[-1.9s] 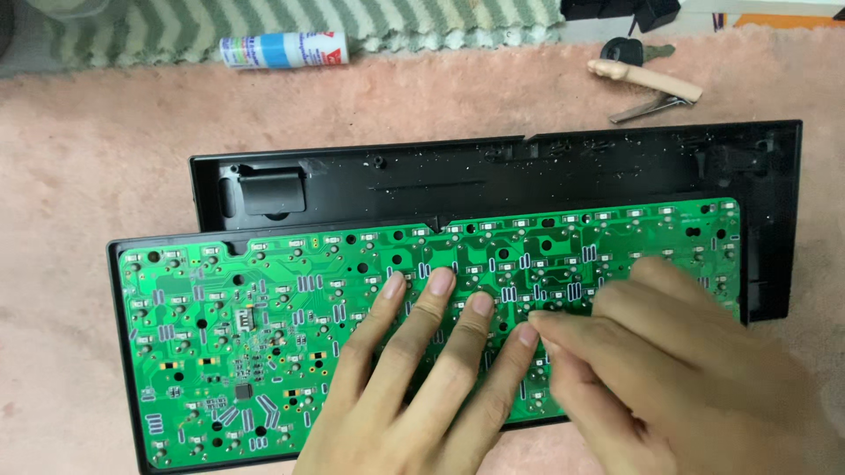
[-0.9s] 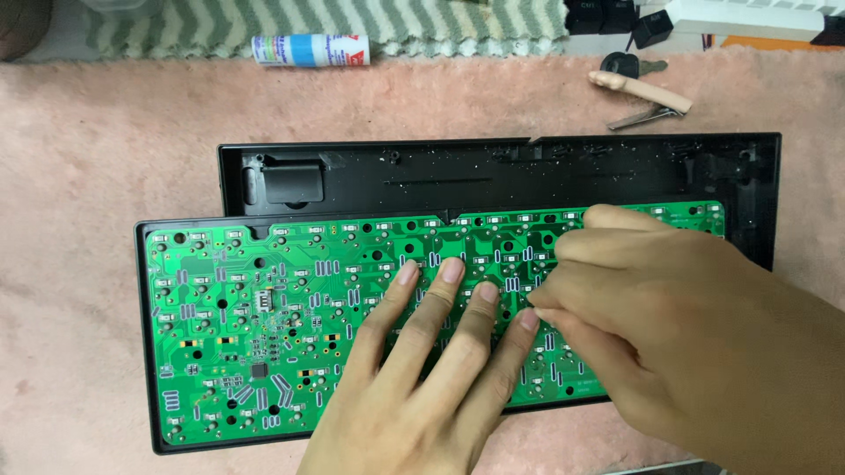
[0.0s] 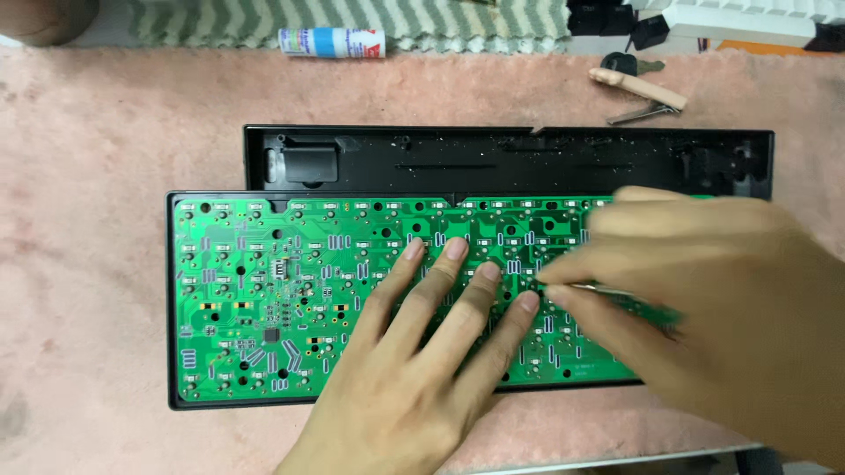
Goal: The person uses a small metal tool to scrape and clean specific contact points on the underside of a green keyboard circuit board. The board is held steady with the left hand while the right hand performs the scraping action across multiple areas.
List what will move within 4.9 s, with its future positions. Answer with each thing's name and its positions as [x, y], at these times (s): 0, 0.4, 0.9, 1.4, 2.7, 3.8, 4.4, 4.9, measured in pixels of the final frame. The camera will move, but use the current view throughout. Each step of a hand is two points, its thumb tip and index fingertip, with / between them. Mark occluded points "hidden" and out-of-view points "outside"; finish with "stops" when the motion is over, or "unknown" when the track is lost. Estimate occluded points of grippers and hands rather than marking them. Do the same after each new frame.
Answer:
small silver precision screwdriver: [605, 290] [605, 292] [586, 297] [575, 292] hidden [597, 308] [586, 297] [589, 294]
right hand: [556, 289]/[546, 285] [563, 290]/[552, 291] [552, 291]/[541, 293] [550, 285]/[540, 295] [554, 286]/[571, 317] [547, 289]/[541, 285] [551, 286]/[540, 285] [554, 283]/[537, 295]

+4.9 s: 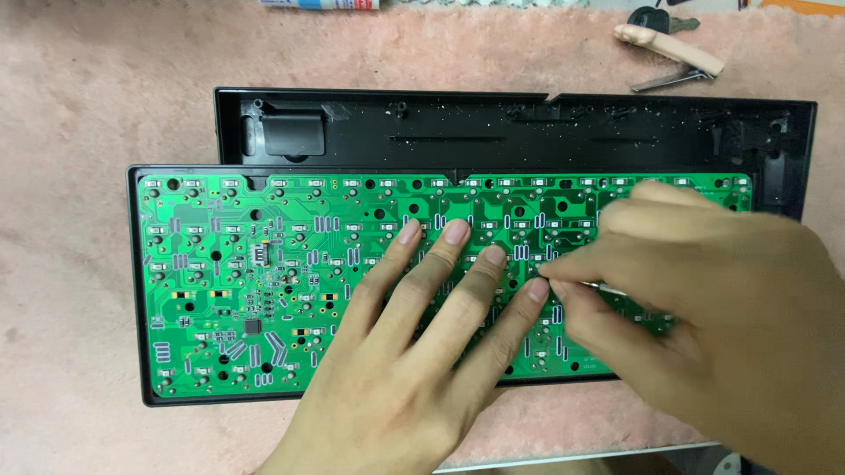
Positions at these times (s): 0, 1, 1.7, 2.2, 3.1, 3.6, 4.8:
green keyboard circuit board in black frame: [449, 280] [453, 285] [518, 289] [499, 291] [452, 291] [445, 289] [455, 273]
small silver precision screwdriver: [607, 288] [689, 271] [817, 292] [758, 274] [642, 240] [681, 110] [744, 186]
left hand: [496, 345]/[538, 287] [513, 352]/[534, 295] [497, 337]/[532, 280] [486, 397]/[517, 226] [475, 435]/[443, 207] [459, 440]/[440, 205] [505, 390]/[529, 284]
right hand: [568, 275]/[548, 287] [624, 264]/[605, 252] [737, 282]/[728, 252] [777, 167]/[798, 91] [699, 224]/[556, 296] [669, 118]/[586, 121] [742, 220]/[756, 164]

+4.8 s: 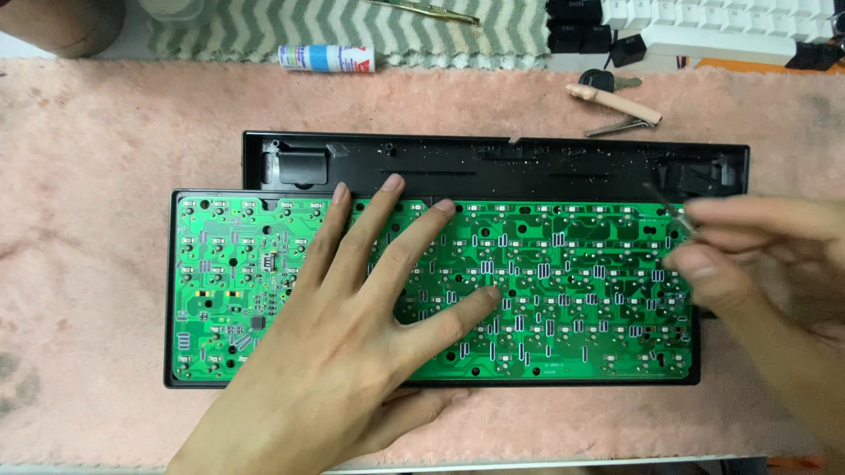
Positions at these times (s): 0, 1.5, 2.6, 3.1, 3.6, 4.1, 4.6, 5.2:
green keyboard circuit board in black frame: [433, 290] [433, 283] [437, 284] [447, 291] [445, 290] [450, 289] stops
small silver precision screwdriver: [689, 224] [560, 223] [551, 225] [546, 242] [537, 239] stops
left hand: [475, 394]/[491, 300] [477, 387]/[464, 237] [474, 390]/[465, 239] [460, 401]/[580, 198] [456, 395]/[562, 193] [455, 399]/[552, 189] [453, 405]/[567, 194] [458, 392]/[550, 194]
right hand: [690, 254]/[698, 205] [517, 241]/[543, 222] [500, 247]/[531, 243] [510, 242]/[568, 268] [497, 248]/[533, 250] [494, 250]/[534, 253] [500, 252]/[548, 260] [493, 250]/[533, 258]

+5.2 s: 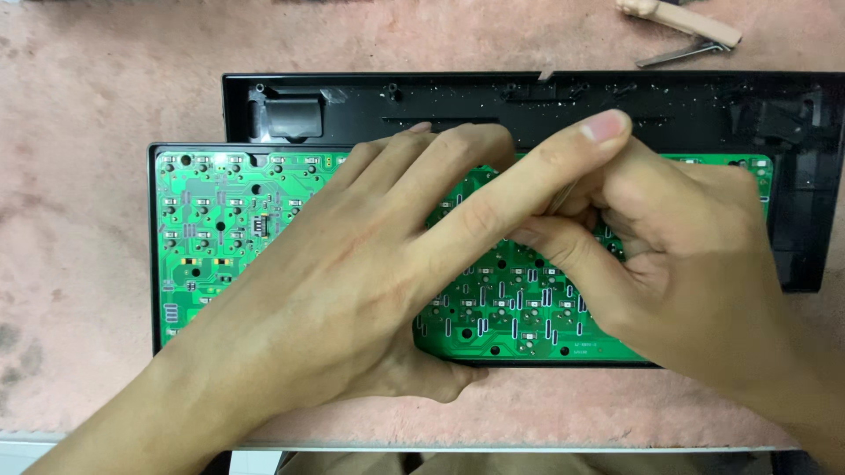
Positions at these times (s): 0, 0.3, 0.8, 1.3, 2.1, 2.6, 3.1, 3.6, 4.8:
green keyboard circuit board in black frame: [462, 257] [460, 258] [453, 255] [437, 262] [437, 258] [441, 252] [435, 242] [442, 242] [437, 253]
small silver precision screwdriver: [562, 198] [560, 198] [826, 66] outside [775, 26] [835, 100] [693, 186] [630, 205] [570, 232]
left hand: [470, 373]/[587, 134] [468, 372]/[577, 130] [491, 410]/[503, 139] [510, 392]/[500, 153] [511, 382]/[503, 161] [507, 372]/[509, 192] [494, 363]/[516, 252] [499, 354]/[495, 245] [481, 354]/[600, 252]
right hand: [512, 213]/[560, 221] [509, 211]/[560, 216] [709, 84]/[707, 112] [698, 26]/[721, 7] [680, 56]/[696, 55] [713, 122]/[737, 111] [597, 216]/[628, 189] [549, 216]/[579, 197] [556, 213]/[528, 245]

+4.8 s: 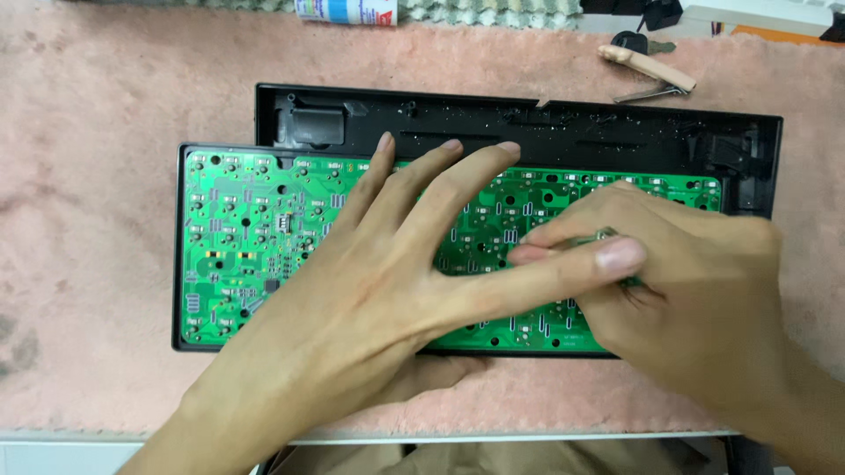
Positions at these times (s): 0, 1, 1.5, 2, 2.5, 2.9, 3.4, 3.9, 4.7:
left hand: [484, 353]/[600, 258] [472, 351]/[596, 222] [470, 336]/[607, 226] [446, 301]/[609, 221] [437, 278]/[608, 232] [466, 369]/[591, 218] [439, 260]/[606, 214] [456, 251]/[621, 222] [459, 303]/[592, 248]
right hand: [559, 226]/[534, 253] [584, 210]/[579, 236] [594, 210]/[557, 237] [589, 213]/[557, 237] [584, 218]/[549, 245] [561, 205]/[616, 277] [574, 203]/[615, 247] [570, 208]/[569, 231] [572, 214]/[557, 250]

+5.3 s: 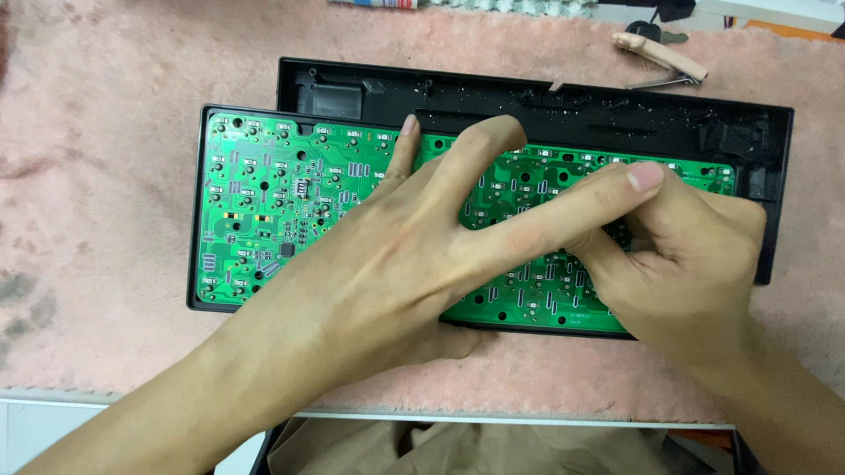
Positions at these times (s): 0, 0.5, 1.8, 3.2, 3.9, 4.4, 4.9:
green keyboard circuit board in black frame: [465, 230] [465, 228] [476, 222] [491, 209] [492, 202] [490, 201] [478, 213]
small silver precision screwdriver: hidden hidden [726, 162] [585, 299] [569, 303] stops
left hand: [425, 205]/[627, 185] [436, 211]/[623, 178] [512, 366]/[569, 141] [514, 301]/[513, 177] [512, 282]/[504, 184] [511, 281]/[504, 183] [501, 296]/[502, 184]
right hand: [570, 182]/[593, 214] [565, 184]/[632, 249] [606, 183]/[642, 174] [559, 263]/[555, 257] [558, 266]/[547, 260] [559, 271]/[554, 263] [560, 262]/[547, 263]

